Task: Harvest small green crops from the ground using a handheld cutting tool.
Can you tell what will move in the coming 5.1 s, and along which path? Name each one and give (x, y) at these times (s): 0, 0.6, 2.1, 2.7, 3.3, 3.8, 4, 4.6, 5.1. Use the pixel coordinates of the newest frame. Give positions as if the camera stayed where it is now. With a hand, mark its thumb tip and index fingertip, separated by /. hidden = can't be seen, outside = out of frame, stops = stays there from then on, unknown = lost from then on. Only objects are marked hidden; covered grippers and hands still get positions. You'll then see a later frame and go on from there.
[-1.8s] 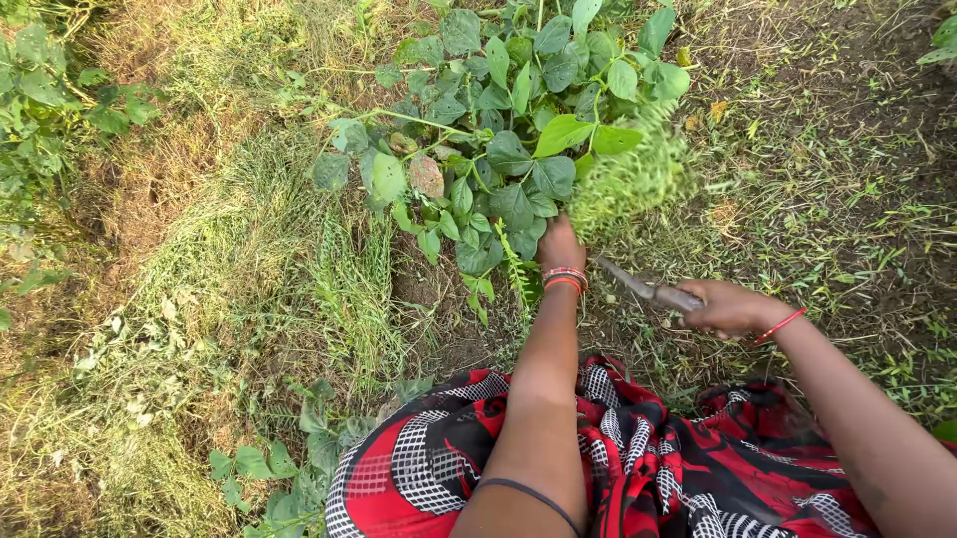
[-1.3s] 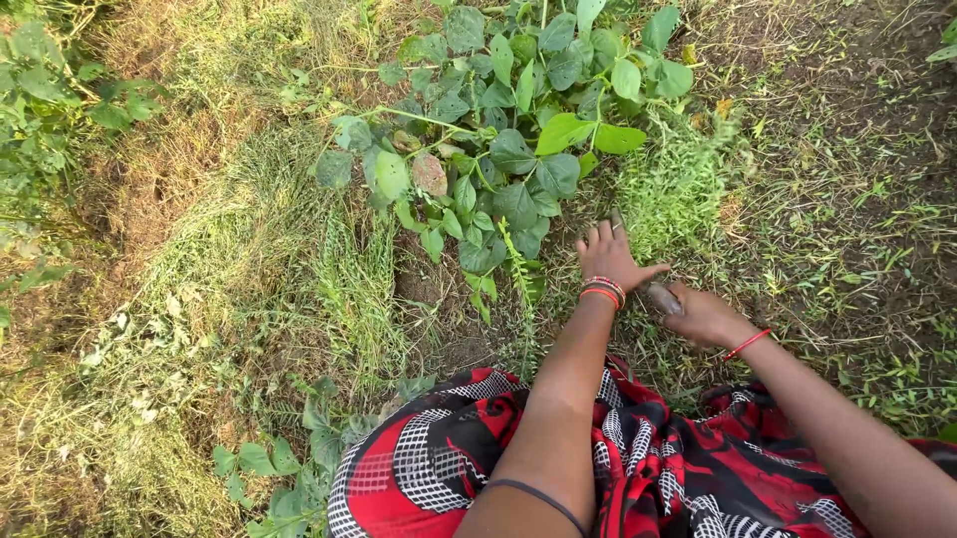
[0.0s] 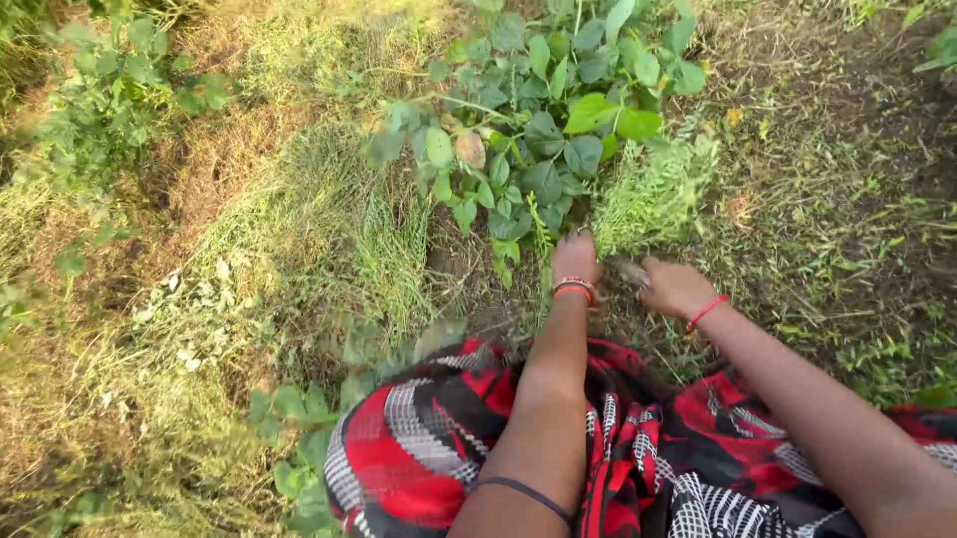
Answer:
small sickle with wooden handle: (628, 272) (646, 257) (657, 214) (620, 271) (629, 271) (623, 294) (621, 297) (610, 282) (609, 284)
bunch of feathery green plants: (650, 194) (588, 173) (585, 160) (620, 188) (616, 187) (639, 203) (635, 201) (632, 207) (629, 197)
left hand: (597, 267)/(585, 241) (562, 203)/(535, 195) (542, 195)/(530, 211) (580, 241)/(565, 229) (590, 226)/(565, 224) (643, 272)/(589, 219) (626, 283)/(581, 216) (577, 268)/(573, 251) (571, 244)/(565, 226)
right hand: (642, 295)/(651, 272) (686, 291)/(671, 264) (673, 264)/(678, 254) (633, 304)/(643, 291) (644, 296)/(652, 284) (621, 313)/(630, 300) (619, 318)/(634, 308) (615, 312)/(625, 303) (619, 315)/(628, 303)

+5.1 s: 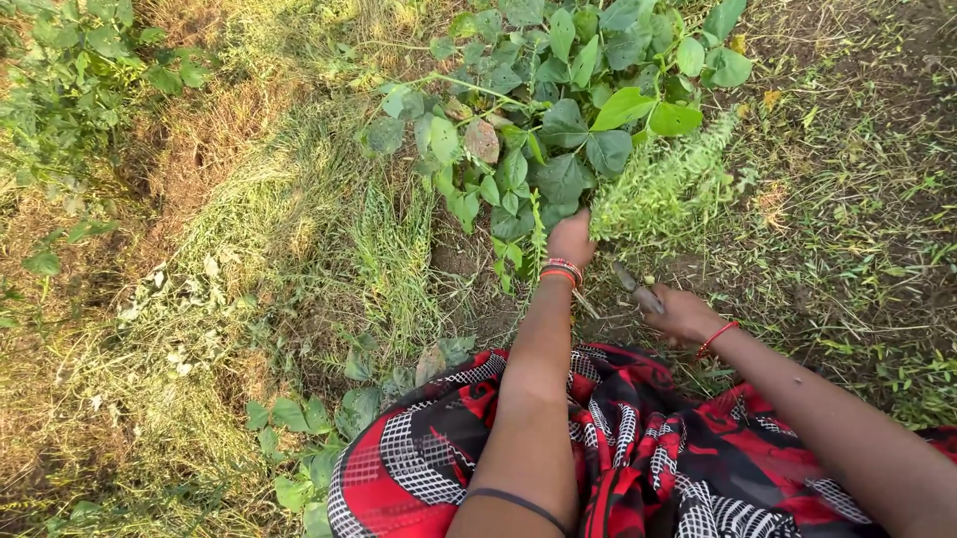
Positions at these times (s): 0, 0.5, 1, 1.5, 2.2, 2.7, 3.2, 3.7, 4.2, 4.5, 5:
small sickle with wooden handle: (634, 285) (629, 283) (624, 297) (646, 277) (628, 303) (646, 274) (638, 277) (646, 271) (660, 275) (664, 261) (645, 277)
bunch of feathery green plants: (658, 191) (641, 187) (662, 197) (644, 194) (661, 202) (630, 179) (646, 191) (648, 191) (639, 195) (651, 185) (661, 189)
left hand: (591, 240)/(586, 221) (578, 240)/(571, 213) (603, 260)/(592, 232) (593, 244)/(578, 224) (616, 267)/(586, 235) (572, 225)/(560, 221) (603, 241)/(579, 220) (599, 244)/(577, 221) (576, 239)/(567, 217) (589, 228)/(571, 232) (598, 241)/(586, 228)
right hand: (644, 319)/(653, 307) (649, 316)/(655, 304) (642, 325)/(646, 312) (677, 305)/(673, 297) (632, 327)/(640, 310) (684, 310)/(669, 294) (658, 306)/(662, 290) (659, 300)/(667, 287) (698, 305)/(677, 277) (692, 299)/(692, 282) (658, 307)/(665, 292)

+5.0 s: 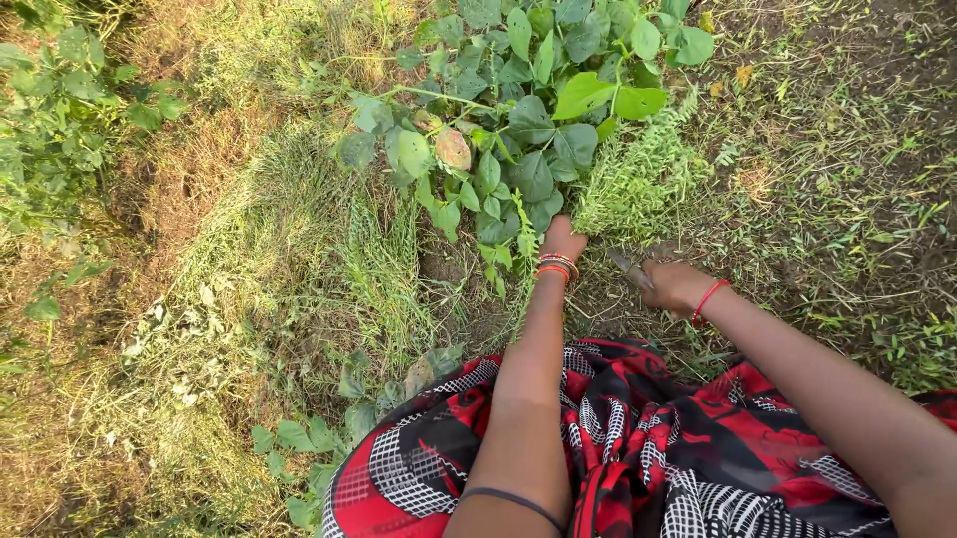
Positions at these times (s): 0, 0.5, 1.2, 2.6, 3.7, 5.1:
bunch of feathery green plants: (639, 179) (638, 187) (643, 187) (624, 187) stops
right hand: (645, 298)/(650, 282) (642, 297)/(651, 278) (652, 304)/(656, 289) (641, 290)/(649, 279) (621, 296)/(629, 280) (667, 292)/(666, 275)

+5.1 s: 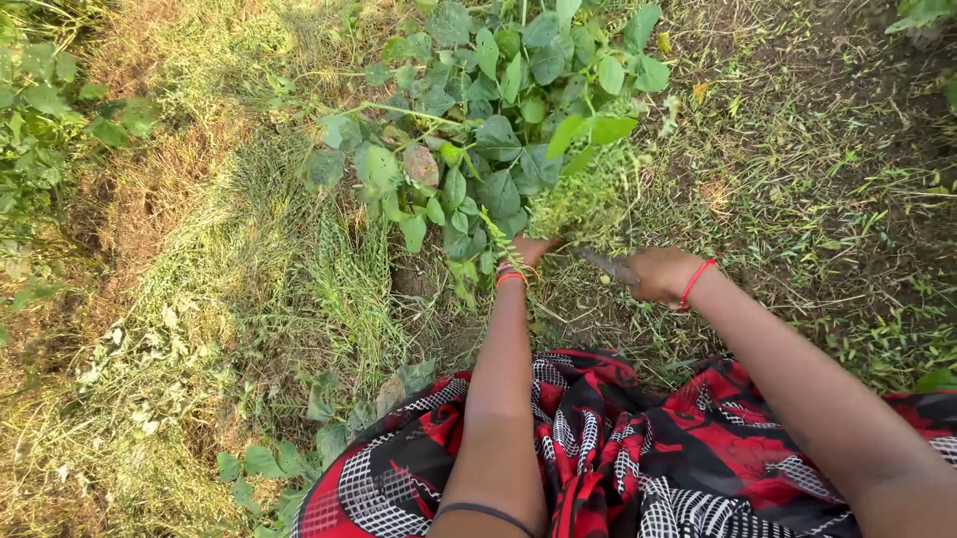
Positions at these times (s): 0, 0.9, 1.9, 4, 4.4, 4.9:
small sickle with wooden handle: (601, 262) (597, 266) (676, 287) (676, 287) (665, 276) (704, 259)
bunch of feathery green plants: (586, 194) (596, 193) (629, 186) (646, 177) (620, 171) (584, 154)
left hand: (559, 240)/(541, 241) (546, 248)/(536, 242) (592, 251)/(577, 250) (594, 240)/(585, 234) (587, 221)/(576, 213) (568, 202)/(552, 197)
right hand: (635, 295)/(634, 278) (616, 303)/(615, 284) (686, 255)/(692, 251) unknown

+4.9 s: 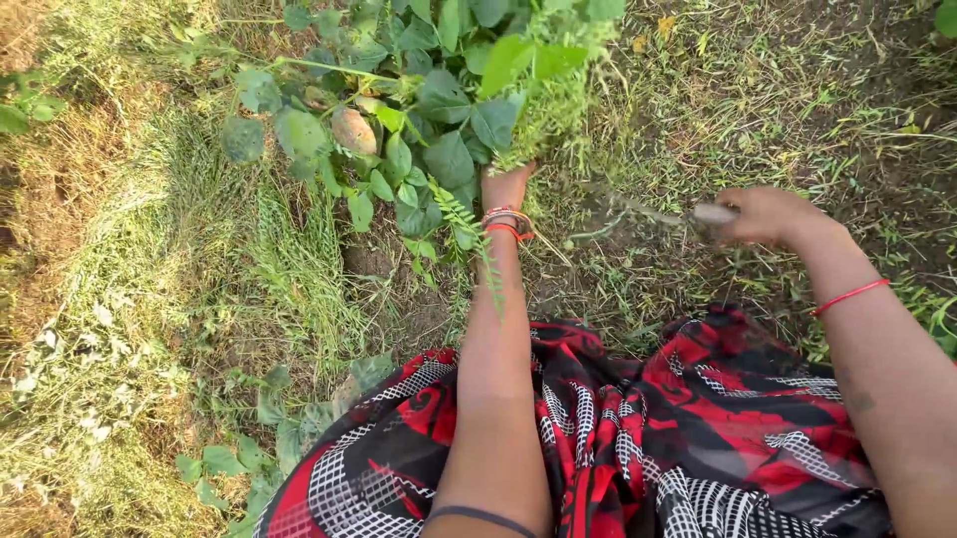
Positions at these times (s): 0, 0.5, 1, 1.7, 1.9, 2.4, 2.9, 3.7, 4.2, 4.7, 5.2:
small sickle with wooden handle: (676, 218) (596, 251) (587, 261) (760, 205) outside (833, 261) outside (801, 291) (800, 270) (800, 248) (800, 224)
bunch of feathery green plants: (550, 108) (606, 144) (601, 146) (726, 33) outside (825, 102) (902, 171) (846, 163) (836, 158) (836, 166) (850, 106)
left hand: (535, 162)/(518, 156) (570, 217)/(554, 205) (553, 218)/(544, 199) (694, 123)/(676, 108) (896, 42)/(868, 20) (753, 202)/(732, 173) (877, 248)/(852, 213) (821, 231)/(785, 217) (788, 217)/(778, 218) (777, 207)/(770, 214) (774, 130)/(776, 116)
right hand: (721, 243)/(719, 215) (607, 281)/(616, 252) (602, 289)/(608, 262) (790, 249)/(800, 231) (936, 258)/outside (814, 308)/(830, 297) outside (769, 310)/(785, 304) (784, 274)/(818, 253) (765, 277)/(775, 263) (759, 269)/(785, 235)

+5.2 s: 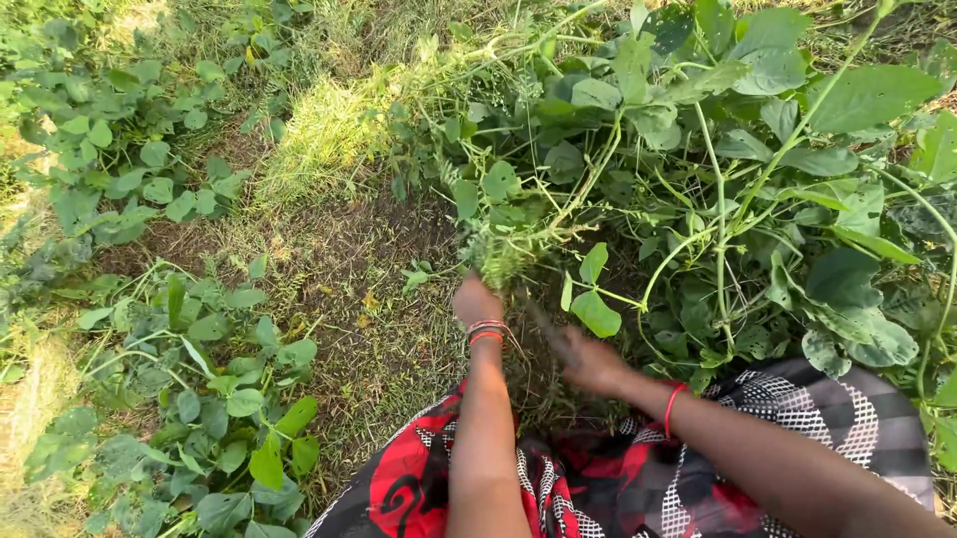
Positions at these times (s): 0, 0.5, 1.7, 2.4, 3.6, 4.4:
small sickle with wooden handle: (550, 332) (573, 342) (557, 358) (556, 310) (551, 336) (542, 347)
bunch of feathery green plants: (511, 247) (539, 274) (529, 284) (486, 276) (489, 280) (409, 269)
left hand: (491, 288)/(483, 281) (542, 318)/(512, 293) (527, 328)/(513, 320) (511, 301)/(496, 308) (506, 318)/(479, 317) (446, 319)/(433, 325)
right hand: (564, 375)/(556, 340) (578, 367)/(573, 332) (574, 383)/(559, 345) (580, 352)/(575, 330) (582, 369)/(572, 350) (585, 377)/(558, 351)

